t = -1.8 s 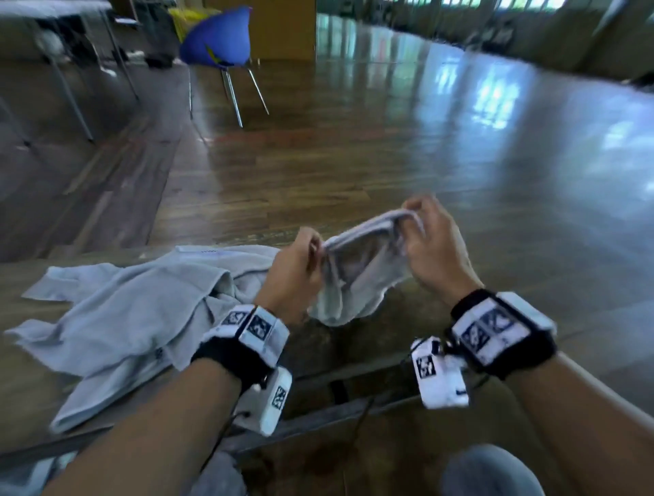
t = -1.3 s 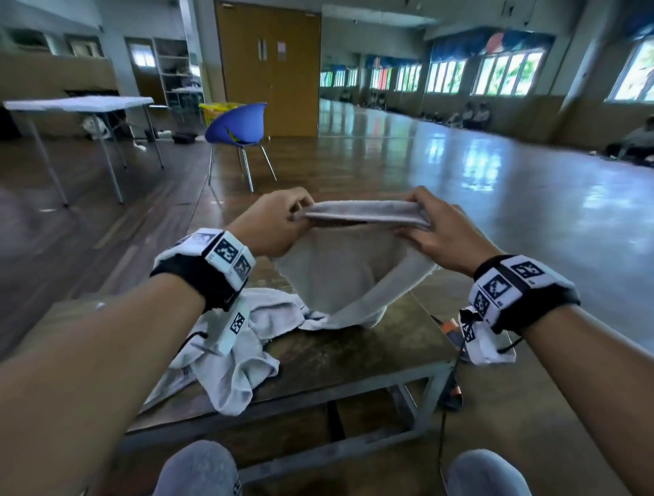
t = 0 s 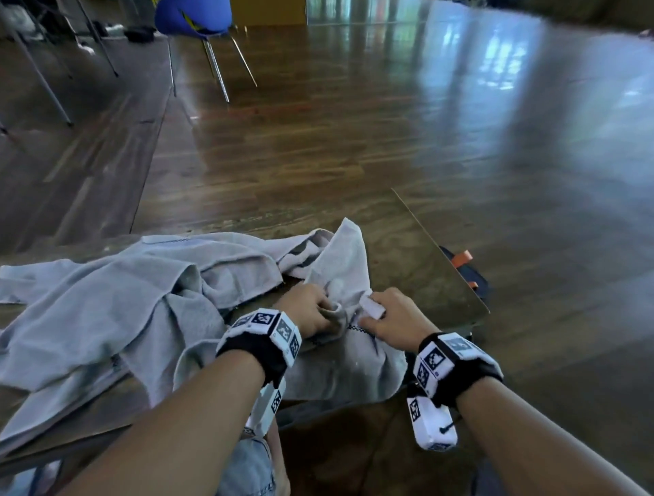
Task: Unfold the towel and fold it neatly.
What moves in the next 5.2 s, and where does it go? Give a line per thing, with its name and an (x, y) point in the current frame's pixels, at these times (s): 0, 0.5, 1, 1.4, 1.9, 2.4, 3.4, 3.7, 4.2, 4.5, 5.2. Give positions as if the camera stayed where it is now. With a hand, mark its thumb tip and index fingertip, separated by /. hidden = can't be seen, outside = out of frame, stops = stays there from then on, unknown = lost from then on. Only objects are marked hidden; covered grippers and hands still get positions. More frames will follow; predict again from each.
light grey towel with checkered stripe: (342, 317) (347, 147) (308, 154) (311, 170) (342, 212) (353, 353) (322, 304) (333, 321) (341, 314) (346, 315) (350, 318)
left hand: (335, 326)/(316, 327) (323, 103)/(293, 117) (243, 124)/(254, 120) (247, 159)/(253, 161) (236, 200)/(226, 223) (233, 348)/(211, 363) (265, 239)/(267, 234) (345, 233)/(360, 221) (337, 225)/(337, 227) (362, 247)/(358, 250) (360, 252)/(359, 254)
right hand: (360, 321)/(372, 323) (367, 94)/(377, 104) (377, 124)/(367, 124) (378, 148)/(374, 157) (446, 189)/(441, 216) (483, 313)/(480, 327) (372, 242)/(375, 244) (363, 273)/(362, 271) (351, 277)/(349, 272) (364, 257)/(370, 248) (367, 253)/(369, 249)

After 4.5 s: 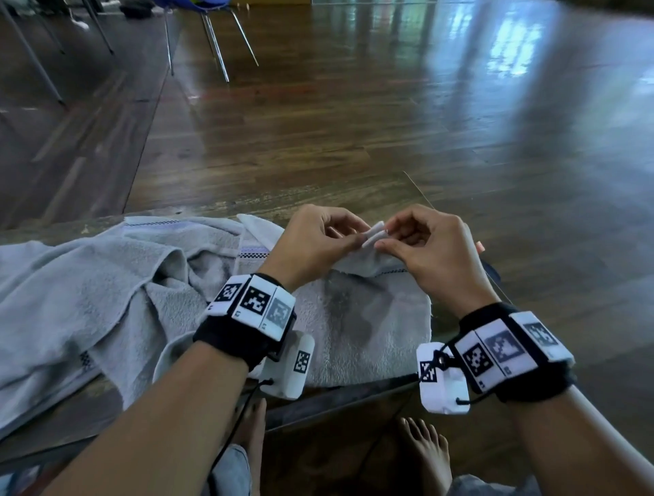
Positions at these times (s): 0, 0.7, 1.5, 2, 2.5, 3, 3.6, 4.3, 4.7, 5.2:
light grey towel with checkered stripe: (353, 312) (357, 315) (354, 312) (352, 310) (344, 301) (338, 298) (335, 297) (342, 244) (389, 132) (357, 312)
left hand: (375, 232)/(369, 235) (371, 239)/(370, 240) (372, 249)/(364, 243) (358, 256)/(351, 248) (334, 220)/(302, 240) (290, 236)/(278, 235) (272, 223)/(256, 228) (217, 117)/(234, 116) (189, 85)/(198, 100) (247, 266)/(240, 282)
right hand: (376, 244)/(384, 233) (380, 239)/(382, 235) (372, 237)/(375, 232) (377, 239)/(374, 229) (419, 216)/(419, 213) (440, 217)/(441, 216) (446, 216)/(448, 220) (478, 130)/(487, 133) (577, 116)/(585, 123) (460, 290)/(463, 295)

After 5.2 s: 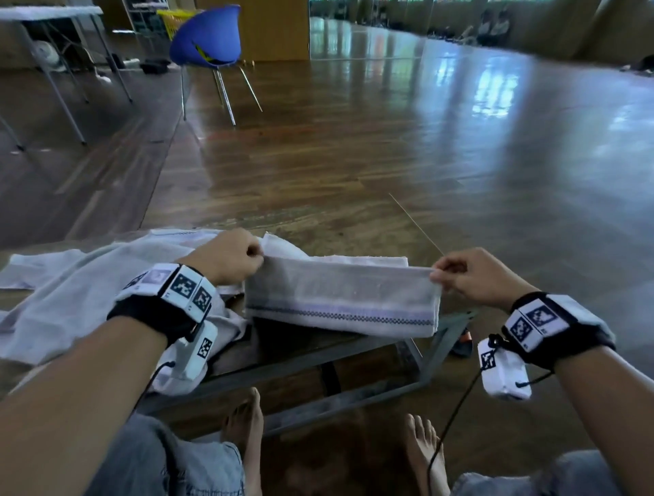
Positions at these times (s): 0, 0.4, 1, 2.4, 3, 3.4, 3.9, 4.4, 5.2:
light grey towel with checkered stripe: (344, 295) (338, 283) (334, 281) (364, 265) (361, 281) (357, 291) (363, 291) (363, 291) (355, 292)
left hand: (255, 258)/(250, 271) (271, 232)/(269, 241) (271, 233)/(270, 236) (294, 258)/(274, 272) (293, 282)/(280, 288) (334, 277)/(323, 269) (355, 297)/(351, 266) (349, 312)/(334, 261) (301, 277)/(283, 287)
right hand: (429, 277)/(431, 281) (399, 257)/(401, 260) (396, 254)/(397, 257) (443, 287)/(454, 298) (415, 289)/(429, 307) (387, 292)/(385, 277) (355, 303)/(362, 269) (389, 302)/(418, 264) (356, 306)/(355, 276)

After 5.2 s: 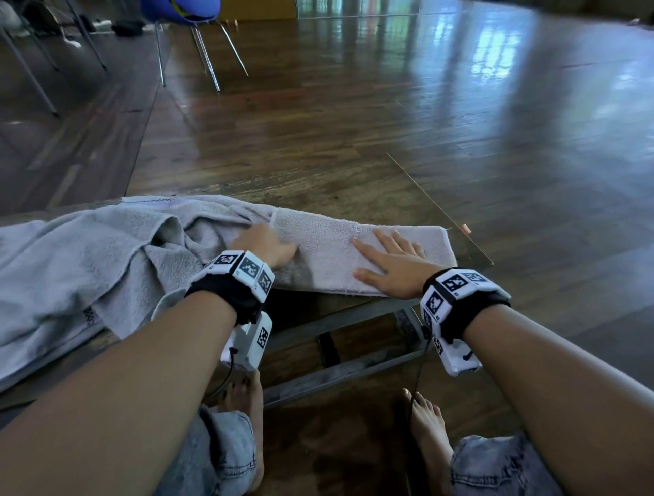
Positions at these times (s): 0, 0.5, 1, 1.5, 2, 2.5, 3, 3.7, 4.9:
light grey towel with checkered stripe: (353, 256) (341, 258) (352, 257) (339, 251) (402, 263) (399, 248) (412, 251) (407, 247) (386, 247)
left hand: (293, 243)/(274, 254) (260, 235)/(246, 221) (269, 240)/(251, 213) (284, 197)/(272, 198) (392, 305)/(395, 250) (399, 275)/(395, 248) (395, 265)/(398, 257) (426, 265)/(428, 259) (368, 249)/(341, 223)
right hand: (354, 272)/(353, 240) (402, 240)/(396, 225) (427, 243)/(433, 241) (350, 249)/(349, 236) (416, 244)/(418, 246) (427, 222)/(428, 229) (441, 210)/(430, 228) (429, 241)/(425, 240) (387, 245)/(407, 217)

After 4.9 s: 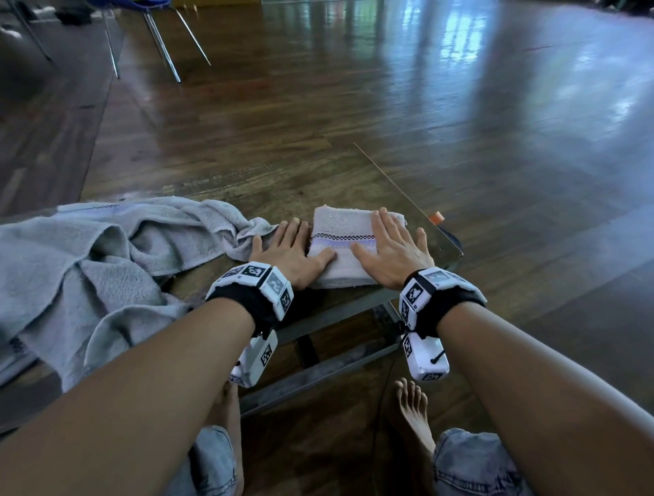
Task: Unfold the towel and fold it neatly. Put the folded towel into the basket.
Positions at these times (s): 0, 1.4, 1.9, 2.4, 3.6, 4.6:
light grey towel with checkered stripe: (349, 245) (349, 245) (326, 265) (277, 231) outside outside
left hand: (334, 249)/(307, 221) (326, 222)/(298, 214) (326, 244)/(280, 245) (305, 188)/(301, 191) outside outside
right hand: (354, 243)/(375, 212) (341, 253)/(343, 215) (347, 250)/(360, 223) (341, 201)/(349, 223) outside outside

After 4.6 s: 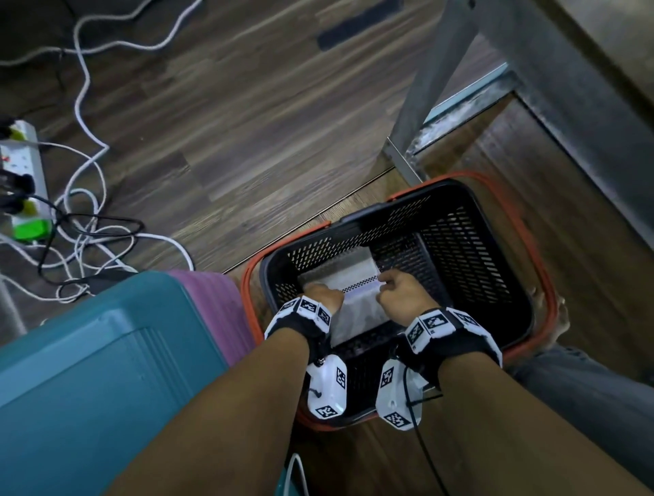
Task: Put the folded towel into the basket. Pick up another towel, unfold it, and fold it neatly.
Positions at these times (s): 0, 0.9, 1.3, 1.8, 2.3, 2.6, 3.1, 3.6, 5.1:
light grey towel with checkered stripe: (349, 294) (362, 307) hidden hidden hidden hidden hidden hidden hidden
left hand: (336, 295)/(328, 298) (366, 255)/(364, 270) unknown
right hand: (382, 294)/(379, 278) (399, 217)/(406, 218) unknown

